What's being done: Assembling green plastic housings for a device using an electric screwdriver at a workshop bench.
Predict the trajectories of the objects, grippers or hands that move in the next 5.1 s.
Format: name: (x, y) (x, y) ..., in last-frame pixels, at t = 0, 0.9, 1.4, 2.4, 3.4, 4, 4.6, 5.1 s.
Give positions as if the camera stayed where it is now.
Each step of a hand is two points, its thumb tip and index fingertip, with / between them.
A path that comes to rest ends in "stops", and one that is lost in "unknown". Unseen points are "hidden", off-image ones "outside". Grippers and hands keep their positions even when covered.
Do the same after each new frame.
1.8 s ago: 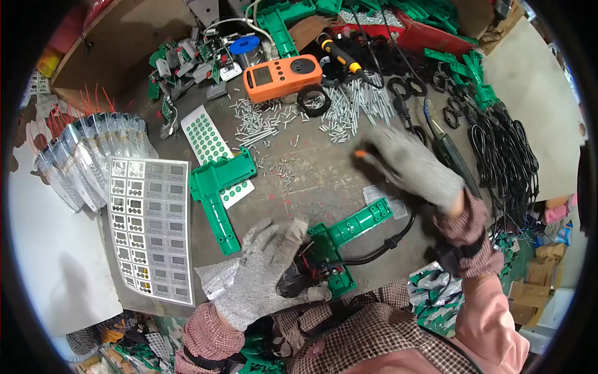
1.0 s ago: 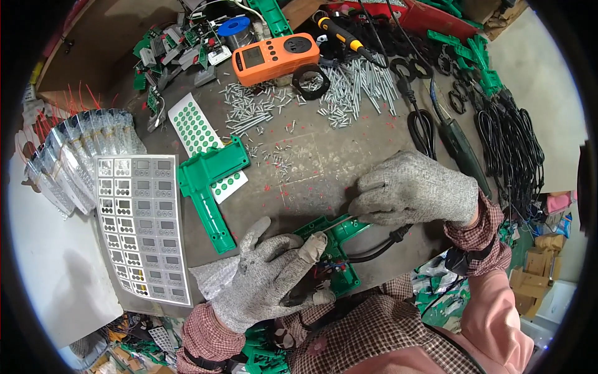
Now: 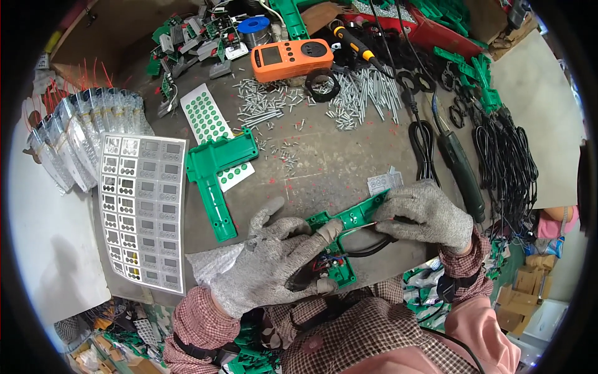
small screwdriver with green and orange handle: (376, 223) (348, 249) (351, 252) (358, 258) hidden (384, 113) stops
green corded device body with wrapped heating plate: (327, 249) (326, 250) (331, 253) (330, 254) (330, 254) (331, 240) (319, 232) (295, 250)
green plastic housing cover: (215, 166) (215, 166) (215, 166) (215, 166) (215, 166) (215, 166) (215, 166) (222, 146)
left hand: (329, 291)/(330, 216) (328, 282)/(305, 196) (322, 271)/(319, 208) (322, 253)/(336, 207) (321, 265)/(335, 212) (328, 255)/(325, 201) (367, 261)/(370, 211) (361, 270)/(366, 243)
right hand: (381, 233)/(381, 220) (361, 238)/(358, 229) (358, 224)/(348, 213) (383, 256)/(381, 246) (379, 246)/(367, 237) (406, 237)/(406, 209) (401, 209)/(391, 191) (197, 188)/(197, 161)

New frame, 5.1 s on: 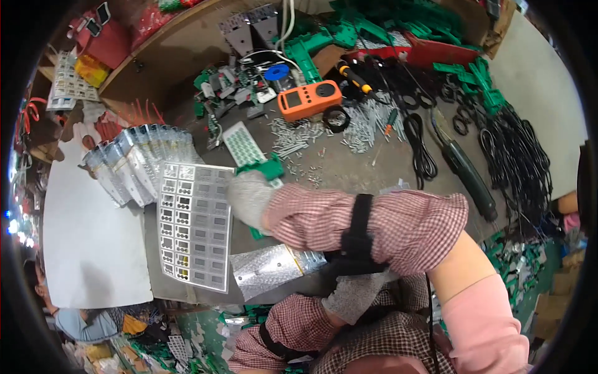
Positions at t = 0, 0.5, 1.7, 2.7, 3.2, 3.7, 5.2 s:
green corded device body with wrapped heating plate: (322, 258) (342, 237) (337, 241) (327, 248) (345, 242) (341, 247) (331, 244)
green plastic housing cover: (260, 174) (476, 189) (362, 226) (350, 246) (355, 229) (351, 250) (345, 240)
left hand: (380, 274)/(384, 249) (387, 251)/(376, 216) (383, 259)/(380, 243) (341, 292)/(359, 275) (387, 277)/(373, 198) (374, 211)/(365, 180) (338, 305)/(350, 285)
right hand: (241, 207)/(240, 186) (426, 169)/(423, 132) (359, 223)/(360, 194) (374, 289)/(347, 225) (377, 199)/(371, 183) (377, 195)/(376, 190) (377, 285)/(359, 278)

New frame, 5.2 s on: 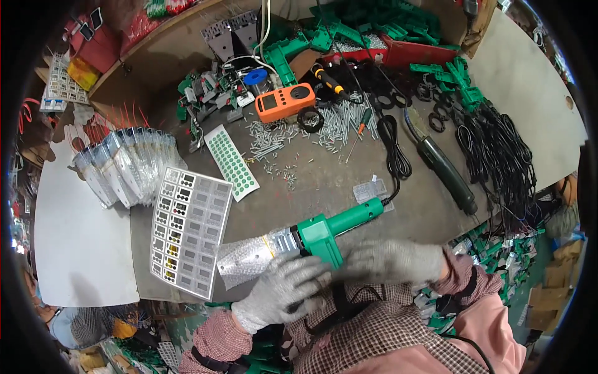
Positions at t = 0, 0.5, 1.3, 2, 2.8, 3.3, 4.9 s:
left hand: (319, 300)/(330, 279) (313, 158)/(315, 148) (293, 160)/(298, 148) (296, 168)/(304, 151) (346, 189)/(352, 179) (327, 168)/(330, 157) (344, 157)/(352, 146)
right hand: (356, 278)/(337, 271) (334, 136)/(330, 129) (331, 147)/(331, 133) (357, 167)/(357, 158) (374, 227)/(375, 217) (371, 227)/(367, 212) (357, 102)/(360, 97)

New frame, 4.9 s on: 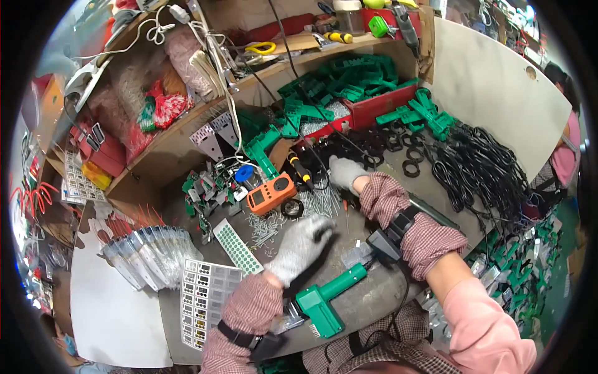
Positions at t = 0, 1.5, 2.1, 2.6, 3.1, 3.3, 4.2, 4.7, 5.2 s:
green corded device body with wrapped heating plate: (308, 301) (320, 313) (317, 307) (312, 302) (312, 305) (310, 307) (320, 292) stops
green plastic housing cover: (320, 301) (325, 315) (324, 311) (329, 308) (325, 307) (320, 305) (332, 295) (326, 284) (326, 284)
dark green electric screwdriver: (434, 212) (434, 212) (423, 206) (409, 204) (432, 254) (429, 261) (449, 285) (418, 329) (393, 347)
left hand: (325, 230)/(329, 220) (331, 287)/(345, 263) (334, 291)/(335, 279) (358, 287)/(346, 266) (353, 290)/(347, 265) (348, 292)/(342, 270) (351, 282)/(343, 257) (359, 276)/(351, 266) (357, 277)/(348, 267)
right hand: (331, 173)/(333, 167) (348, 301)/(338, 295) (421, 219)/(424, 196) (393, 232)/(354, 212) (390, 289)/(349, 262) (377, 298)/(340, 265) (353, 288)/(325, 283) (342, 358)/(319, 360) (311, 362)/(297, 359)

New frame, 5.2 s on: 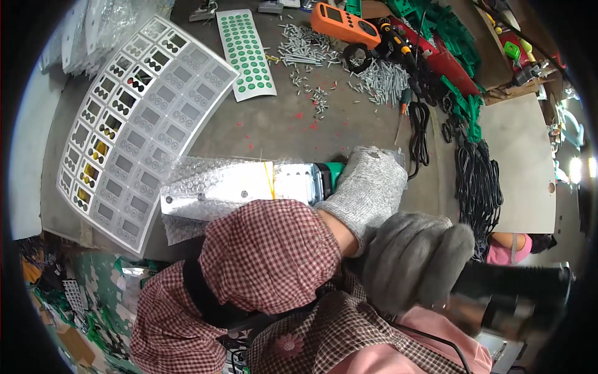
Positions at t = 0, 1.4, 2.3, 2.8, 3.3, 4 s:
green corded device body with wrapped heating plate: (329, 180) (331, 189) (322, 190) (329, 187) (307, 195) (316, 205)
green plastic housing cover: (335, 175) (344, 200) (335, 207) (342, 196) (321, 203) (328, 214)
dark green electric screwdriver: (481, 295) (543, 182) (515, 112) (451, 172) (436, 163) (432, 173)
left hand: (385, 191)/(376, 172) (354, 196)/(344, 151) (331, 187)/(325, 144) (325, 190)/(344, 132) (287, 232)/(292, 167) (299, 241)/(296, 175)
right hand: (468, 308)/(434, 306) (496, 215)/(470, 178) (439, 153)/(432, 77) (478, 181)/(475, 156) (456, 158)/(448, 148) (473, 165)/(455, 152)

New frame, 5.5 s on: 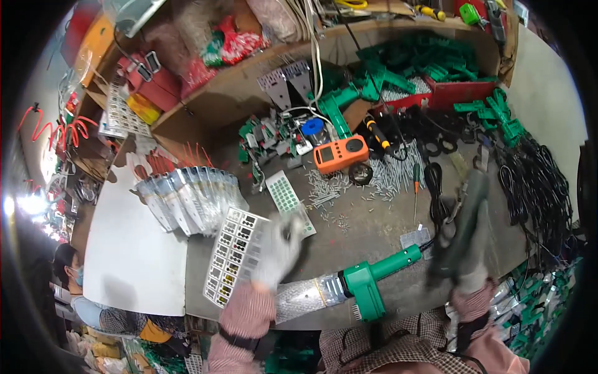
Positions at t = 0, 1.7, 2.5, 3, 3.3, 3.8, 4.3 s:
green corded device body with wrapped heating plate: (356, 280) (350, 280) outside hidden hidden hidden hidden
green plastic housing cover: (367, 282) (362, 284) outside hidden hidden hidden hidden
dark green electric screwdriver: (464, 224) (493, 205) stops
bubble-wrapped metal heating plate: (156, 206) (156, 206) (156, 206) (156, 206) (154, 212) (275, 251) (324, 302)
left hand: (304, 225)/(295, 208) (334, 306)/(329, 267) (320, 368)/(318, 361) outside (170, 224)/(155, 217) (269, 263)/(263, 255) (385, 294)/(394, 275)
right hand: (482, 207)/(460, 199) (388, 289)/(383, 273) (406, 316)/(393, 287) (353, 310)/(342, 306) (346, 318)/(336, 313) (411, 274)/(407, 264) (425, 180)/(419, 166)

